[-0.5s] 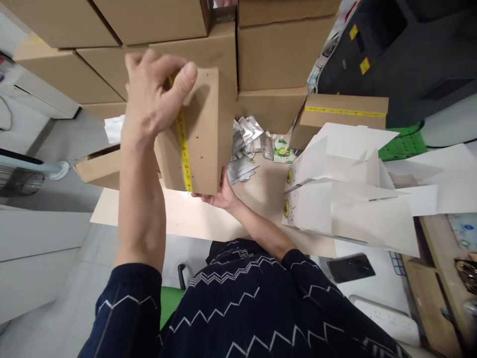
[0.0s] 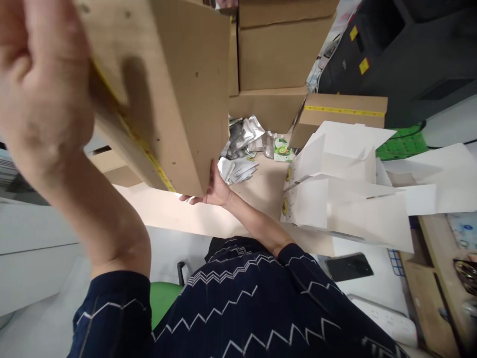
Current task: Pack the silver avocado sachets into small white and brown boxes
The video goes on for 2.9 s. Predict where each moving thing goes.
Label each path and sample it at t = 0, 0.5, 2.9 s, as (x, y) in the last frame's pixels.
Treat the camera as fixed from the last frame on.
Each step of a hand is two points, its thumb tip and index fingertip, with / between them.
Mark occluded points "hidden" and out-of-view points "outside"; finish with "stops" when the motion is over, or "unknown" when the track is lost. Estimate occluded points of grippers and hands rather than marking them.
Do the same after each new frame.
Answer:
brown cardboard box with yellow tape: (160, 94) (224, 199) (253, 134)
plain brown cardboard box: (116, 167) (116, 167) (113, 148)
right hand: (209, 160)/(182, 176) (264, 203)/(262, 189) (156, 179)/(158, 178)

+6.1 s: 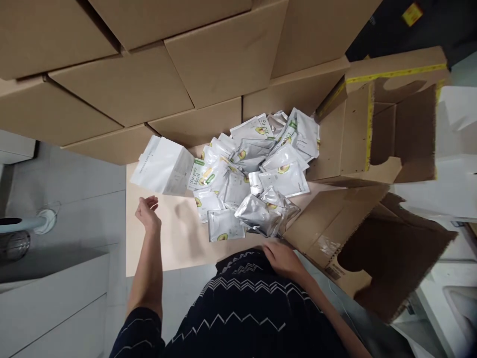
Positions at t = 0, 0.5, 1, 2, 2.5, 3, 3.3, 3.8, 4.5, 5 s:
white Super Meal box: (164, 167) (157, 163) (179, 156) (218, 171) (216, 239) (172, 289) (158, 344) outside (143, 335) outside
left hand: (139, 195)/(148, 196) (163, 178)/(164, 177) (132, 149)/(141, 140) (296, 176)/(267, 100) (149, 267)/(150, 248) (144, 284)/(155, 270) (149, 292)/(155, 277) (189, 298)/(184, 282) (198, 271)/(181, 259) (204, 273)/(199, 271)
right hand: (262, 250)/(257, 255) (189, 163)/(184, 151) (198, 181)/(196, 176) (189, 195)/(185, 195) (206, 215)/(212, 210) (195, 226)/(188, 218) (165, 269)/(165, 228) (206, 227)/(190, 216) (187, 253)/(186, 235) (163, 243)/(153, 221)

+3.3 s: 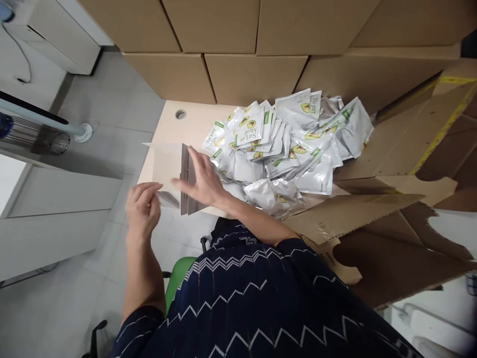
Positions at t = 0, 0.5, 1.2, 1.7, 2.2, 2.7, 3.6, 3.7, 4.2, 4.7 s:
white Super Meal box: (173, 179) (177, 177) (168, 180) (161, 191) (174, 195) (181, 198) (176, 183) (173, 180) (174, 178) (168, 177)
silver avocado sachet: hidden hidden hidden hidden hidden hidden hidden hidden (228, 199) (239, 189)
left hand: (156, 193)/(163, 186) (184, 216)/(183, 206) (195, 207)/(185, 192) (199, 211)/(196, 209) (193, 209)/(190, 200) (164, 200)/(156, 195) (186, 215)/(182, 214) (186, 211)/(182, 210) (187, 207)/(183, 206) (185, 204)/(182, 205)
right hand: (177, 178)/(188, 147) (218, 171)/(208, 156) (192, 188)/(196, 176) (177, 168)/(176, 146) (178, 151)/(184, 163) (180, 169)/(183, 165) (230, 158)/(226, 161) (224, 185)/(222, 183) (233, 201)/(226, 191) (238, 185)/(235, 181)

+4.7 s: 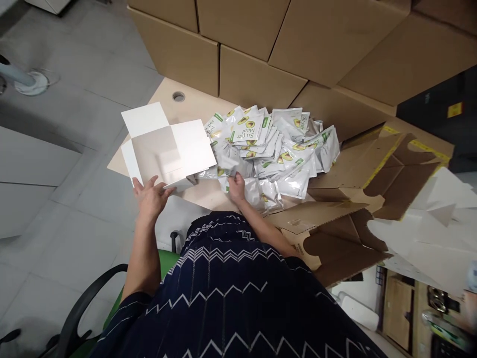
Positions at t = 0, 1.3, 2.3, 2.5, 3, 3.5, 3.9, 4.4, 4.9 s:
white Super Meal box: (159, 155) (173, 171) (171, 172) (173, 172) (173, 173) (173, 172) (173, 173) (174, 177) (173, 172)
silver avocado sachet: (230, 181) (186, 197) (192, 198) (193, 197) (192, 197) (192, 195) (192, 195) (193, 197) hidden
silver avocado sachet: hidden hidden hidden hidden hidden (237, 162) (237, 128) (156, 146) (176, 192)
left hand: (172, 188)/(167, 188) (189, 202)/(182, 196) (187, 202)/(187, 194) (186, 202)/(189, 198) stops
right hand: (229, 177)/(226, 173) (166, 203)/(182, 199) (183, 192)/(191, 194) (213, 154)/(216, 158) (231, 174)/(231, 155) (237, 160)/(233, 158) (248, 123)/(241, 110) (180, 142)/(176, 145) (188, 186)/(183, 189)

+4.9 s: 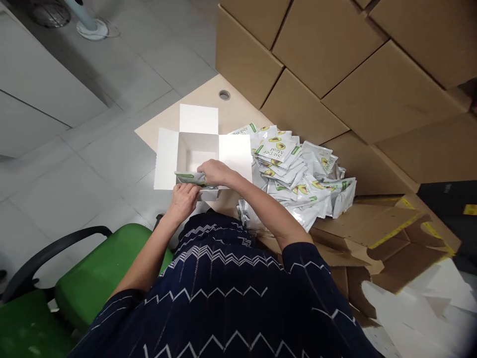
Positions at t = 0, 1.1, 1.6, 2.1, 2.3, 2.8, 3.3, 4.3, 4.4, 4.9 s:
silver avocado sachet: (194, 179) (201, 183) (203, 184) (203, 184) (203, 184) hidden hidden hidden hidden hidden
silver avocado sachet: hidden hidden (260, 162) (246, 102) (199, 144) (194, 175) (202, 180) stops
silver avocado sachet: (275, 150) (275, 150) (275, 150) (275, 150) (275, 150) (275, 150) (275, 150) (282, 131) (278, 118) (189, 159)
right hand: (207, 178)/(201, 179) (237, 175)/(241, 162) (264, 161)/(260, 156) (271, 117)/(263, 99) (215, 143)/(202, 140) (202, 171)/(197, 170) (199, 172)/(199, 174) (302, 131)/(295, 127) (306, 117)/(294, 115) (188, 145)/(184, 148)

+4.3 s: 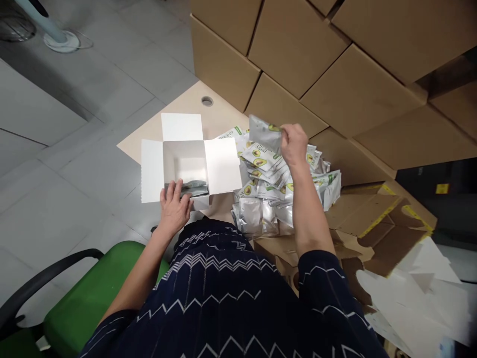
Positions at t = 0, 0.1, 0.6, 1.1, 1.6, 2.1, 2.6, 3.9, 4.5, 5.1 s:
silver avocado sachet: (266, 134) (260, 124) (176, 172) (187, 185) (189, 185) (189, 181) (190, 181) hidden hidden hidden
silver avocado sachet: (259, 159) (259, 159) (259, 159) (259, 159) (259, 159) (259, 158) (258, 157) (186, 175) (191, 176) (191, 177)
silver avocado sachet: hidden hidden hidden hidden hidden hidden hidden (260, 159) (260, 159) (268, 145)
right hand: (285, 133)/(278, 130) (286, 121)/(275, 119) (173, 159)/(170, 162) (174, 180)/(169, 175) (185, 183)/(187, 186) (231, 151)/(229, 148) (267, 166)/(262, 158) (176, 171)/(180, 174) (247, 149)/(246, 142) (283, 148)/(278, 145)

